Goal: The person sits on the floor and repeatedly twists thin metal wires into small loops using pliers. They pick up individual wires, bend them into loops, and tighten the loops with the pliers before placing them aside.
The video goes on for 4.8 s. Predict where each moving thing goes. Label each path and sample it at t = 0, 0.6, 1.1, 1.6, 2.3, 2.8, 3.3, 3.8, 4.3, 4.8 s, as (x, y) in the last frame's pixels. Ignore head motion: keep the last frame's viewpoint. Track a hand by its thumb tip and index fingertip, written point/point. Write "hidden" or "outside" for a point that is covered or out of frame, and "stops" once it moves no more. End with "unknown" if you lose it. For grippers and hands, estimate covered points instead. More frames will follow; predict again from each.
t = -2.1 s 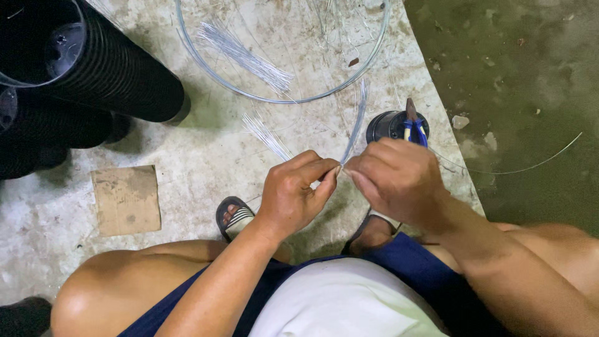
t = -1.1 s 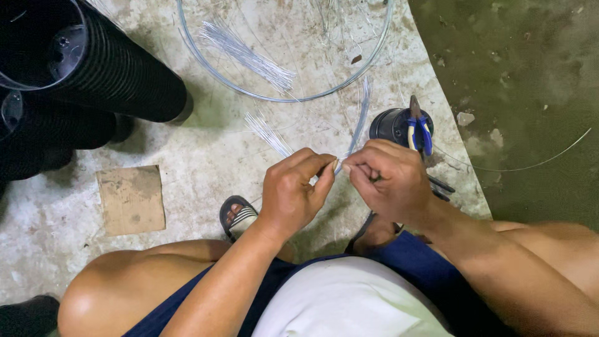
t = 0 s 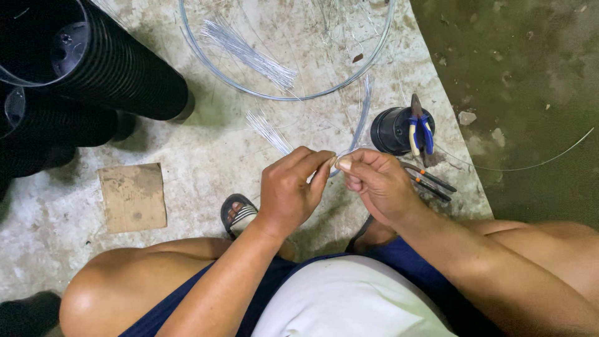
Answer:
twisted wire strands with hook: (336, 162) (340, 164) (340, 169) (346, 174) (347, 175) (349, 178) (354, 186) stops
left hand: (328, 165)/(331, 155) (331, 170)/(335, 159) (335, 176)/(336, 170) (341, 182)/(341, 174) (333, 187)/(340, 177) (334, 191)/(342, 178) (340, 197)/(346, 185) (340, 186)/(341, 180) (345, 193)/(344, 188) (341, 195)/(343, 185)
right hand: (347, 164)/(343, 168) (347, 173)/(347, 170) (349, 176)/(352, 170) (355, 172)/(352, 175) (366, 174)/(361, 163) (357, 184)/(358, 174) (359, 196)/(356, 192) (355, 188)/(361, 178) (360, 188)/(360, 186) (363, 182)/(357, 186)

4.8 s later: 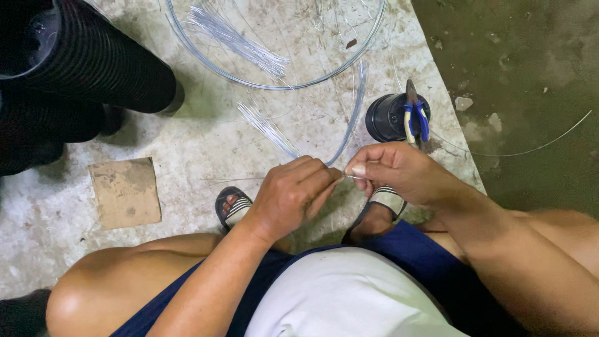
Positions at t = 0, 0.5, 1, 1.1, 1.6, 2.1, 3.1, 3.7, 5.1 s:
blue and cream handled pliers: (414, 110) (414, 110) (414, 110) (414, 110) (414, 110) (411, 110) (305, 155) (305, 155) (310, 165)
twisted wire strands with hook: (344, 175) (339, 165) (333, 157) (332, 155) (318, 148) (312, 130) (284, 125) (290, 125) (295, 134)
left hand: (336, 187)/(337, 177) (325, 166)/(324, 158) (334, 165)/(334, 156) (330, 163)/(334, 156) (321, 152)/(322, 152) (309, 145)/(308, 133) (284, 142)/(277, 124) (285, 146)/(279, 123) (285, 145)/(294, 149)
right hand: (359, 173)/(352, 178) (359, 167)/(356, 172) (341, 166)/(338, 163) (339, 167)/(336, 165) (352, 144)/(352, 135) (402, 129)/(427, 105) (334, 172)/(332, 159) (332, 169)/(334, 157) (338, 172)/(336, 162)

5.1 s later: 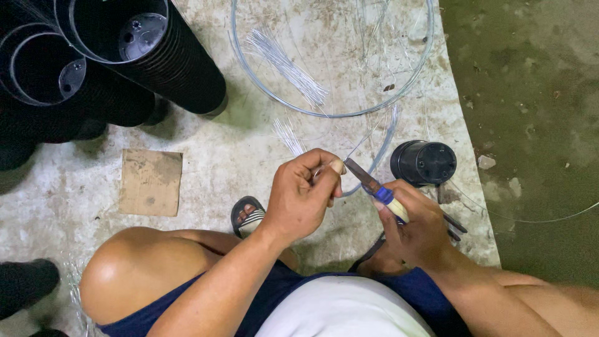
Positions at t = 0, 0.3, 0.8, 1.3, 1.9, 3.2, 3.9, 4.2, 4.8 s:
blue and cream handled pliers: (382, 193) (378, 189) (375, 190) (372, 193) (374, 193) (376, 185) stops
left hand: (339, 167)/(344, 173) (338, 165)/(344, 170) (339, 163)/(346, 172) (333, 165)/(345, 174) (335, 169)/(347, 178) (342, 170)/(338, 159) (337, 164)/(336, 157) (338, 162)/(337, 158) (338, 160)/(345, 165)
right hand: (378, 202)/(378, 193) (372, 206)/(367, 198) (369, 207)/(367, 194) (368, 205)/(368, 189) (371, 200)/(373, 188) (373, 196)/(374, 186) (371, 196)/(373, 188) (370, 193)/(373, 187) (371, 196)/(370, 182)

